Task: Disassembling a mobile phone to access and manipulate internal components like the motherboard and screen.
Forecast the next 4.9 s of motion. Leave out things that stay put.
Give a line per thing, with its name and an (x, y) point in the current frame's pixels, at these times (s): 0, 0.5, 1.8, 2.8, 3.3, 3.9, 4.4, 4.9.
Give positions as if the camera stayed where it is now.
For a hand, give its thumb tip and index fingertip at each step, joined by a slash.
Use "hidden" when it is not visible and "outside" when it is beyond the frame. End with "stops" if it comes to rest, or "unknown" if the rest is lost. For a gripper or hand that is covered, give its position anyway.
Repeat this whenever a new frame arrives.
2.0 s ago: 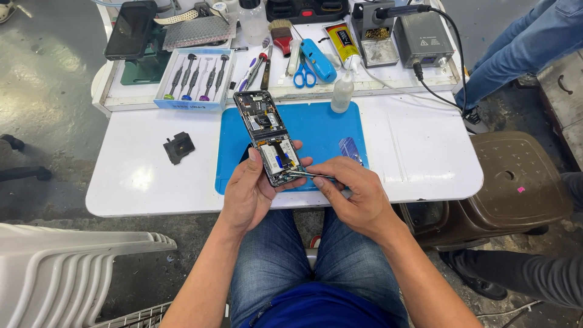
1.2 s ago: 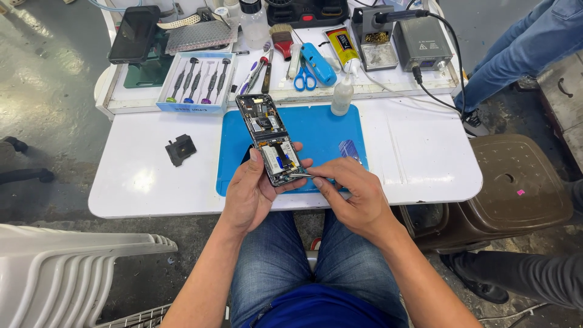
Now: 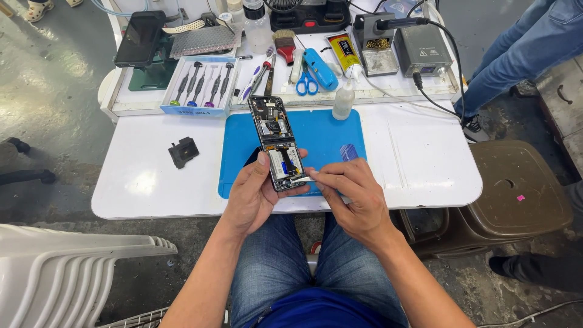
opened flip phone chassis: (277, 142) (272, 141) (254, 144) (248, 145) (250, 146) (251, 146) (250, 148) (236, 143)
flexible screen with metal backing: (252, 157) (250, 156) (237, 166) (231, 166) (232, 166) (233, 167) (231, 170) (221, 166)
metal tweezers: (310, 179) (317, 179) (306, 187) (306, 183) (305, 182) (304, 181) (306, 176) (324, 163)
small circuit board: (291, 183) (287, 182) (292, 175) (288, 169) (289, 169) (289, 169) (291, 161) (292, 176)
left hand: (261, 153)/(297, 151) (252, 151)/(293, 148) (263, 170)/(273, 135) (261, 170)/(259, 135) (269, 170)/(259, 135) (273, 171)/(257, 135) (275, 170)/(253, 136) (254, 162)/(242, 134)
right hand: (318, 179)/(309, 175) (329, 179)/(319, 172) (316, 191)/(308, 188) (313, 194)/(307, 187) (313, 187)/(306, 182) (313, 186)/(306, 182) (314, 186)/(308, 181) (315, 177)/(316, 162)

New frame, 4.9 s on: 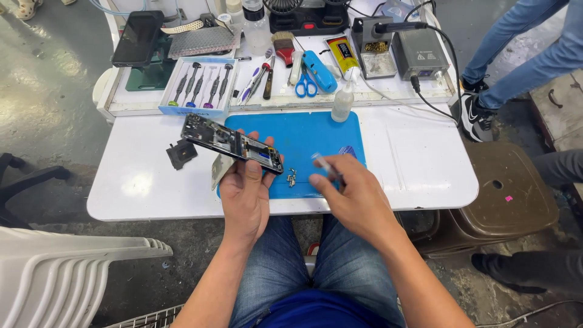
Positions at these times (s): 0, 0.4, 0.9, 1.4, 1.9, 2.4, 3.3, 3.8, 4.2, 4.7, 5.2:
opened flip phone chassis: (237, 145) (215, 137) (229, 140) (256, 143) (272, 142) (279, 140) (293, 142) (340, 130) (262, 108) (189, 79) (178, 93)
flexible screen with metal backing: (221, 168) (200, 160) (206, 160) (227, 156) (238, 157) (234, 157) (226, 155) (224, 155) (206, 161) (200, 156) (205, 153)
metal tweezers: (324, 165) (295, 171) (299, 121) (317, 138) hidden hidden hidden hidden hidden hidden hidden
small circuit board: (292, 178) (291, 156) (289, 134) stops
left hand: (255, 164)/(242, 135) (214, 161)/(235, 125) (224, 161)/(246, 139) (267, 177)/(265, 146) (278, 181)/(274, 151) (278, 180)/(262, 136) (253, 172)/(240, 132) (221, 159)/(236, 132) (195, 168)/(213, 137) (214, 167)/(228, 141) (211, 163)/(224, 136)
right hand: (315, 178)/(317, 164) (292, 180)/(292, 166) (293, 126)/(295, 118) (295, 148)/(292, 130) (256, 171)/(256, 113) (265, 173)/(263, 113) (279, 169)/(285, 109) (360, 103)/(317, 110) (240, 121)/(265, 82) (181, 104)/(184, 59) (174, 84)/(173, 55)

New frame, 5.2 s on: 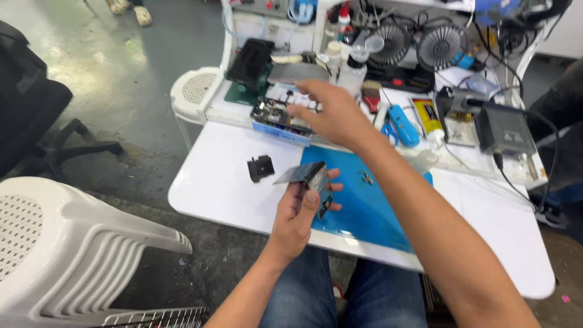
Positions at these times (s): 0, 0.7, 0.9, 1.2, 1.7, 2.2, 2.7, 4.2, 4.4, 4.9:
flexible screen with metal backing: (308, 178) (365, 199) (360, 201) (316, 192) (300, 183) (303, 181) (317, 184) (294, 156) stops
metal tweezers: hidden (427, 199) (427, 199) (409, 188) (429, 205) (405, 190) (439, 190) stops
small circuit board: (366, 178) (366, 178) (366, 178) (366, 178) (342, 166) (317, 155) stops
blue plastic pry card: hidden hidden (454, 223) (454, 223) (443, 222) (435, 221) (429, 220) (457, 207) stops
left hand: (315, 190)/(325, 167) (357, 190)/(376, 181) (350, 188)/(363, 184) (317, 187)/(323, 181) (300, 187)/(301, 172) (305, 194)/(306, 170) (317, 202)/(320, 180) (294, 167)/(296, 155) stops
right hand: (291, 110)/(296, 85) (384, 202)/(375, 199) (383, 210)/(375, 208) (420, 195)/(418, 191) (356, 172)/(355, 170) (409, 195)/(410, 185) (425, 214)/(427, 200) (377, 219)/(389, 198) (375, 222)/(385, 207) (353, 211)/(359, 199)

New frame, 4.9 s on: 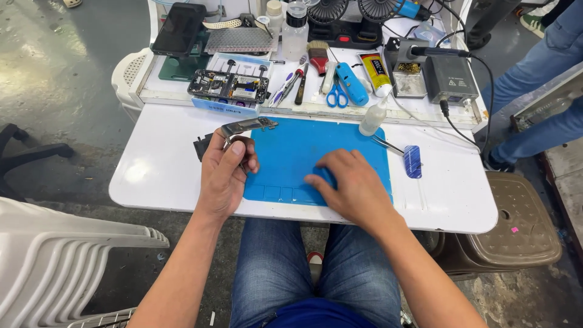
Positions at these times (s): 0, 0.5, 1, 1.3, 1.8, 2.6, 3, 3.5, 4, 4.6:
flexible screen with metal backing: (242, 129) (287, 147) (355, 154) (348, 151) (340, 149) (337, 151) (335, 151) (334, 149) (334, 152) (338, 157)
left hand: (241, 144)/(243, 130) (293, 167)/(291, 137) (359, 175)/(357, 140) (344, 177)/(343, 134) (344, 173)/(346, 130) (345, 175)/(346, 134) (343, 176)/(344, 133) (344, 171)/(342, 132) (345, 172)/(342, 132) (335, 178)/(338, 139)
right hand: (309, 178)/(314, 165) (519, 239)/(532, 213) (397, 190)/(396, 165) (365, 177)/(361, 148) (359, 174)/(361, 152) (360, 173)/(350, 158) (359, 172)/(348, 166) (356, 169)/(352, 165) (351, 179)/(357, 145) (352, 182)/(346, 154)

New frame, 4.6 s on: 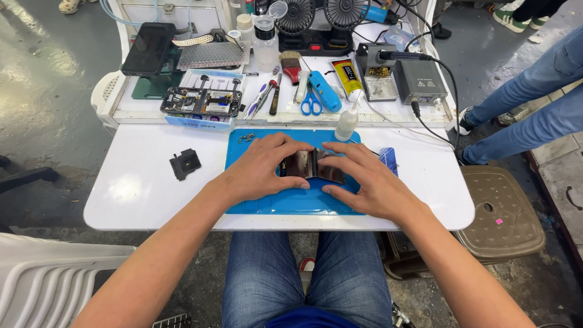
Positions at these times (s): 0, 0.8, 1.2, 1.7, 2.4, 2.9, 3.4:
left hand: (309, 186)/(310, 147) (300, 188)/(302, 164) (309, 207)/(301, 184) (324, 221)/(308, 183) (346, 227)/(320, 179) (353, 229)/(334, 171) (353, 230)/(336, 173)
right hand: (325, 189)/(317, 162) (315, 197)/(309, 181) (314, 198)/(308, 179) (318, 188)/(305, 171) (363, 182)/(353, 172) (354, 186)/(353, 173) (352, 189)/(348, 170)

